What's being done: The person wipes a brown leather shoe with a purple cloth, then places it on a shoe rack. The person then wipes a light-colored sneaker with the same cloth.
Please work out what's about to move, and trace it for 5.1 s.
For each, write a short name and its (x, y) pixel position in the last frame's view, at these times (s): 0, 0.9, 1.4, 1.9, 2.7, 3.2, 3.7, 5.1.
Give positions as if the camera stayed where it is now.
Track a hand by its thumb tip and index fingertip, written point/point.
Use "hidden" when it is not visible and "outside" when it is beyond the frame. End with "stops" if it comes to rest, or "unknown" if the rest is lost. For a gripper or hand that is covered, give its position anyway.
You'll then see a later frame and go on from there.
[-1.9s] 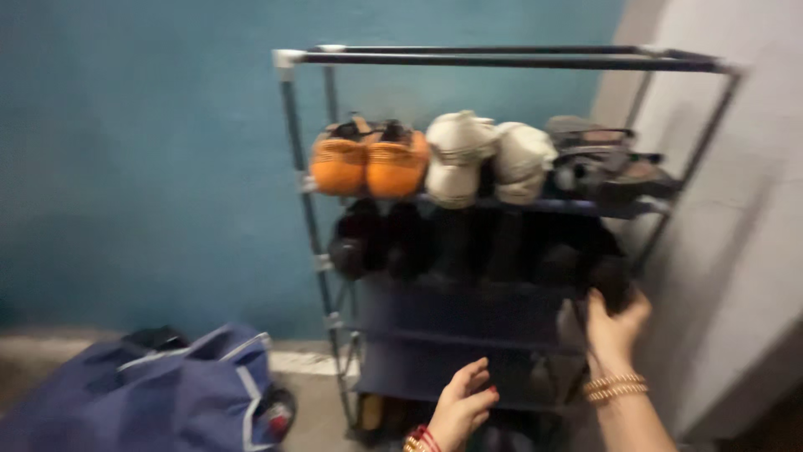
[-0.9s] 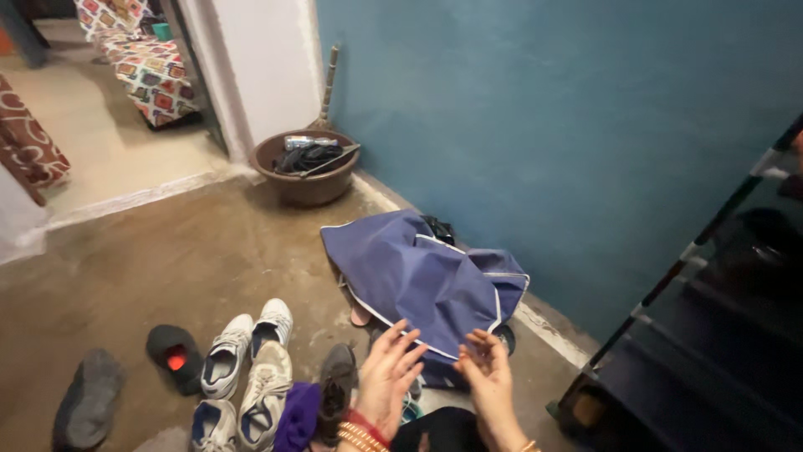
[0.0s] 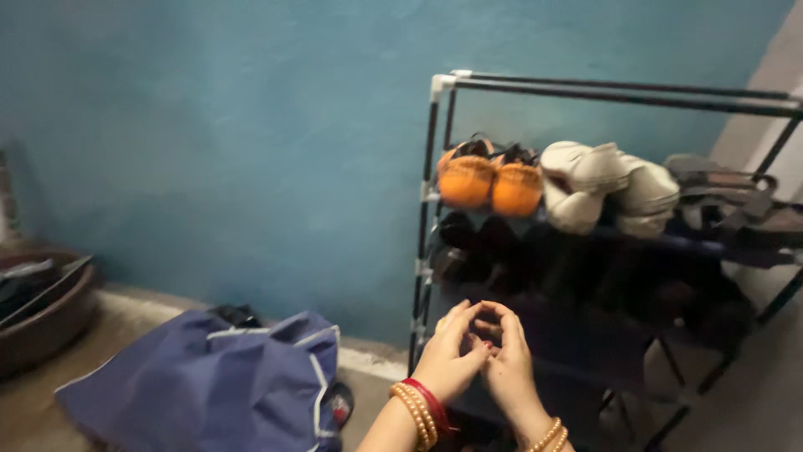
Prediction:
black ankle boot: (562, 274) (562, 274) (562, 274) (567, 258) (562, 260) (554, 268) (554, 268) hidden
left hand: (486, 347)/(475, 303) (459, 259)/(459, 245) (576, 279)/(546, 237) (586, 251)/(557, 236) (585, 268)/(543, 234) (560, 332)/(536, 305) (532, 348)/(514, 322) outside
right hand: (472, 336)/(484, 305) (484, 296)/(492, 254) (592, 303)/(641, 289) (592, 282)/(633, 265) (593, 291)/(627, 266) (656, 307)/(689, 281) (659, 324)/(666, 293) outside

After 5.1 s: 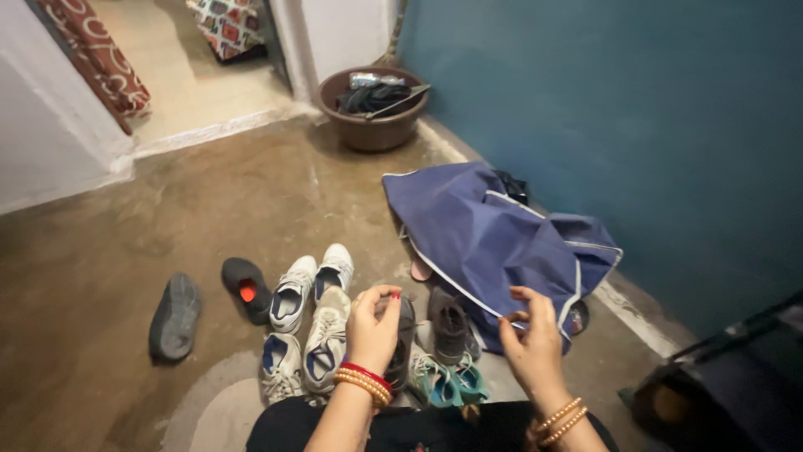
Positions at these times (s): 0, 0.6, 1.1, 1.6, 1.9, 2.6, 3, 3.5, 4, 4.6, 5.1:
mint and cream sneaker: (433, 379) (433, 379) (433, 379) (462, 364) (456, 355) (446, 298) (417, 321) (412, 318) (409, 304) (440, 253) (426, 237)
purple cloth: hidden (394, 304) (394, 304) (394, 304) (394, 304) (394, 304) hidden hidden hidden (405, 340) (396, 284)
left hand: (395, 299)/(396, 292) (376, 287)/(379, 287) (400, 271)/(403, 272) (396, 268)/(404, 268) (395, 265)/(402, 265) (400, 262)/(407, 263) (401, 261)/(408, 263) (392, 259)/(401, 260) (399, 293)/(398, 296) (430, 375)/(423, 378) (388, 283)/(383, 287)
right hand: (503, 319)/(513, 291) (488, 363)/(497, 335) (480, 416)/(484, 390) (482, 446)/(483, 425) (491, 415)/(484, 409) (486, 365)/(485, 346) (407, 392)/(403, 364) (489, 371)/(489, 362) (435, 367)/(423, 352) (483, 342)/(485, 329) (448, 344)/(451, 329)

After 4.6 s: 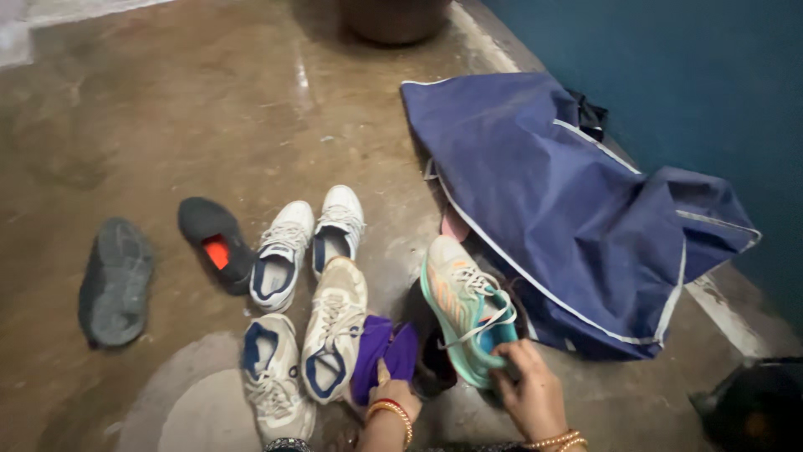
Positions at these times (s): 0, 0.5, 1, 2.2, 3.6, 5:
mint and cream sneaker: (467, 311) (437, 317) (399, 388) (379, 353) stops
mint and cream sneaker: (513, 389) (513, 389) (513, 389) (477, 403) (461, 395) (550, 301)
purple cloth: (384, 354) (373, 314) (387, 343) (427, 307) (495, 328) outside
left hand: (417, 394)/(406, 393) (359, 293)/(352, 298) (360, 297)/(350, 284) (396, 274)/(388, 264) (449, 291)/(444, 273) outside
right hand: (495, 372)/(499, 355) (448, 378)/(452, 358) (412, 447)/(392, 392) (495, 430)/(489, 403) (547, 314)/(511, 307) (566, 406)/(588, 366)

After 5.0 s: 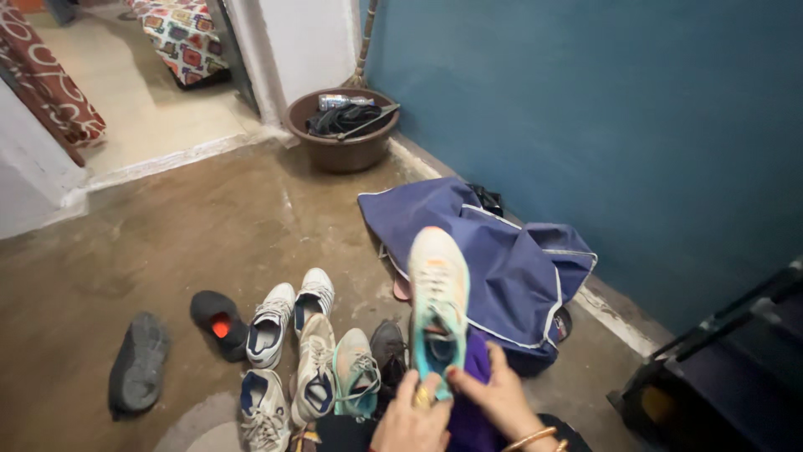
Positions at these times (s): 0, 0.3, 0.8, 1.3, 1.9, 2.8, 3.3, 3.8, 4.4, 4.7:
mint and cream sneaker: (438, 308) (458, 329) (436, 319) (417, 323) (434, 371) (414, 339) (414, 330) (408, 330) (415, 310) (426, 328)
purple cloth: (474, 392) (469, 429) (457, 406) (453, 391) (502, 345) (428, 340) (451, 325) (449, 308) (408, 313) (463, 307)
left hand: (444, 437)/(449, 399) (447, 442)/(443, 436) (443, 416)/(438, 371) (384, 367)/(404, 339) (447, 418)/(461, 386) (441, 404)/(436, 356) (439, 382)/(428, 341) (426, 370)/(413, 334) (368, 348)/(405, 329) (372, 347)/(413, 321)
right hand: (457, 369)/(474, 348) (462, 386)/(474, 361) (450, 403)/(471, 352) (469, 380)/(478, 360) (483, 367)/(474, 340) (423, 381)/(405, 360) (436, 357)/(417, 329) (429, 350)/(410, 323) (418, 352)/(403, 317) (472, 313)/(469, 289)

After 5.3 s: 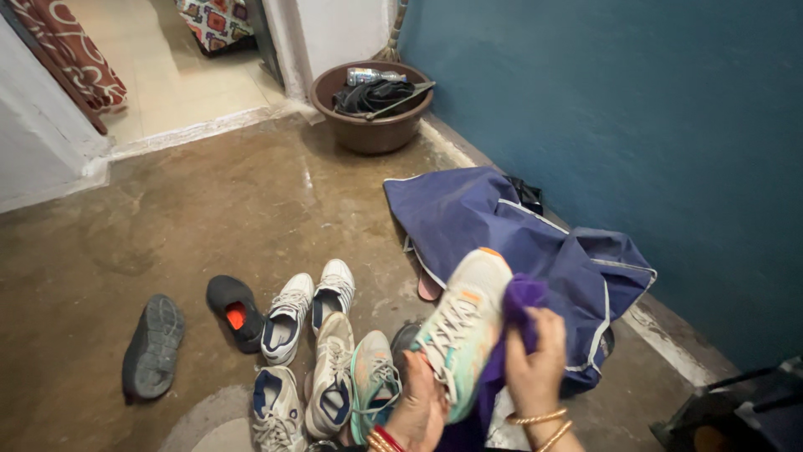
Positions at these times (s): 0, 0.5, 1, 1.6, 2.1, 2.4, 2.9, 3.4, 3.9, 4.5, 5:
mint and cream sneaker: (462, 326) (466, 331) (468, 335) (470, 338) (453, 339) (443, 347) (436, 353) (437, 350) (439, 345) (451, 337) (453, 344)
purple cloth: (516, 320) (521, 322) (519, 320) (542, 320) (535, 321) (475, 360) (462, 337) (479, 325) (475, 333) (495, 324) (475, 333)
left hand: (400, 347)/(454, 320) (403, 353)/(460, 320) (429, 358)/(464, 336) (473, 383)/(469, 346) (507, 425)/(477, 357) (501, 447)/(464, 378) outside/(468, 374) (498, 451)/(470, 379) (505, 440)/(466, 351) (497, 410)/(461, 350) (482, 389)/(458, 355)
right hand: (510, 327)/(519, 312) (516, 321)/(527, 310) (525, 323)/(531, 310) (555, 311)/(562, 300) (550, 325)/(549, 300) (472, 379)/(461, 365) (488, 362)/(472, 344) (496, 347)/(481, 328) (491, 354)/(477, 327) (507, 342)/(495, 315) (477, 355)/(471, 328)

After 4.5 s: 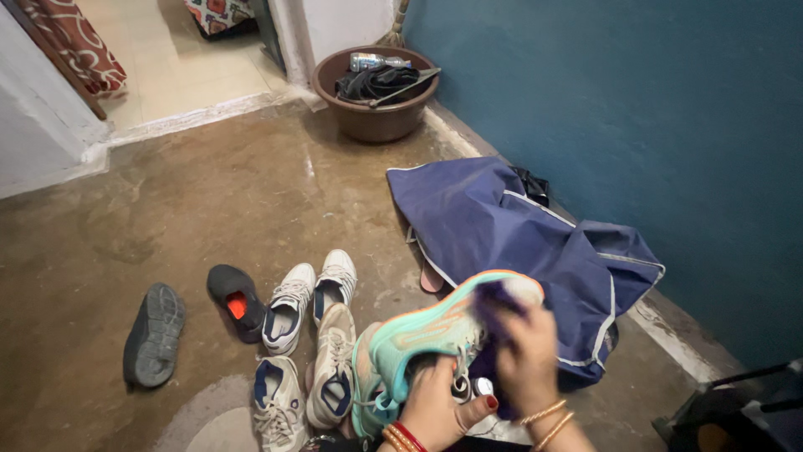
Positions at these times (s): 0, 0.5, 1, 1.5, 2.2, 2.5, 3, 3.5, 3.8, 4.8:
mint and cream sneaker: (449, 329) (451, 336) (456, 332) (468, 326) (460, 312) (458, 312) (443, 307) (440, 300) (468, 320) (475, 320)
purple cloth: (494, 316) (474, 325) (486, 319) (529, 311) (501, 321) (507, 321) (482, 333) (463, 341) (506, 317) (521, 305)
left hand: (495, 404)/(460, 342) (481, 383)/(456, 347) (465, 365)/(457, 346) (434, 359)/(451, 332) (398, 344)/(447, 306) (395, 338)/(449, 305) (382, 334)/(430, 307) (388, 339)/(429, 305) (424, 350)/(462, 313) (434, 359)/(463, 324)
right hand: (506, 334)/(494, 306) (476, 348)/(470, 321) (484, 340)/(482, 324) (526, 309)/(530, 297) (495, 333)/(499, 320) (501, 327)/(505, 313) (479, 347)/(481, 334) (455, 365)/(456, 353) (498, 321)/(503, 310) (512, 308)/(521, 300)

